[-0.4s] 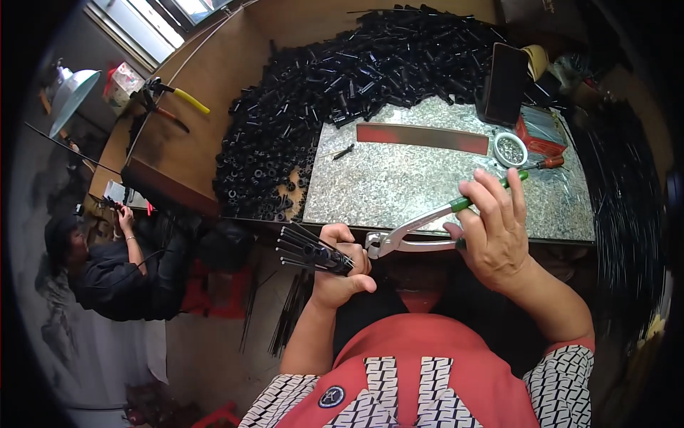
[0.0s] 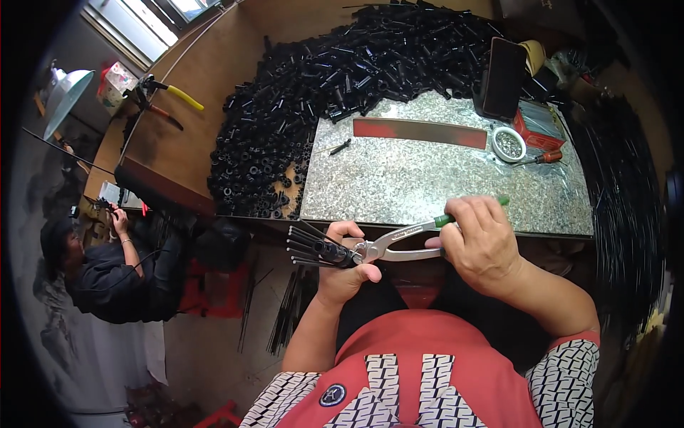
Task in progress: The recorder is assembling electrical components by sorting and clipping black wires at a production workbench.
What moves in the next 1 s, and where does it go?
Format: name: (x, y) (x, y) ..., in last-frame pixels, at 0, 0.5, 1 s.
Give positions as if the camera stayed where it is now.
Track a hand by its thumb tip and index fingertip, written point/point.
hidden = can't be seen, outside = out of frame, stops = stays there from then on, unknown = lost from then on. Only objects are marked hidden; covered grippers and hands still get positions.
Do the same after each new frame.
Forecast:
green-handled metal pliers: (423, 228) (425, 293) (422, 285)
bundle of black rods with plastic hub: (324, 249) (340, 263) (339, 252)
left hand: (375, 278)/(358, 233) (380, 294)/(383, 259) (377, 287)/(382, 251)
right hand: (442, 246)/(452, 232) (433, 326)/(435, 308) (435, 318)/(437, 300)

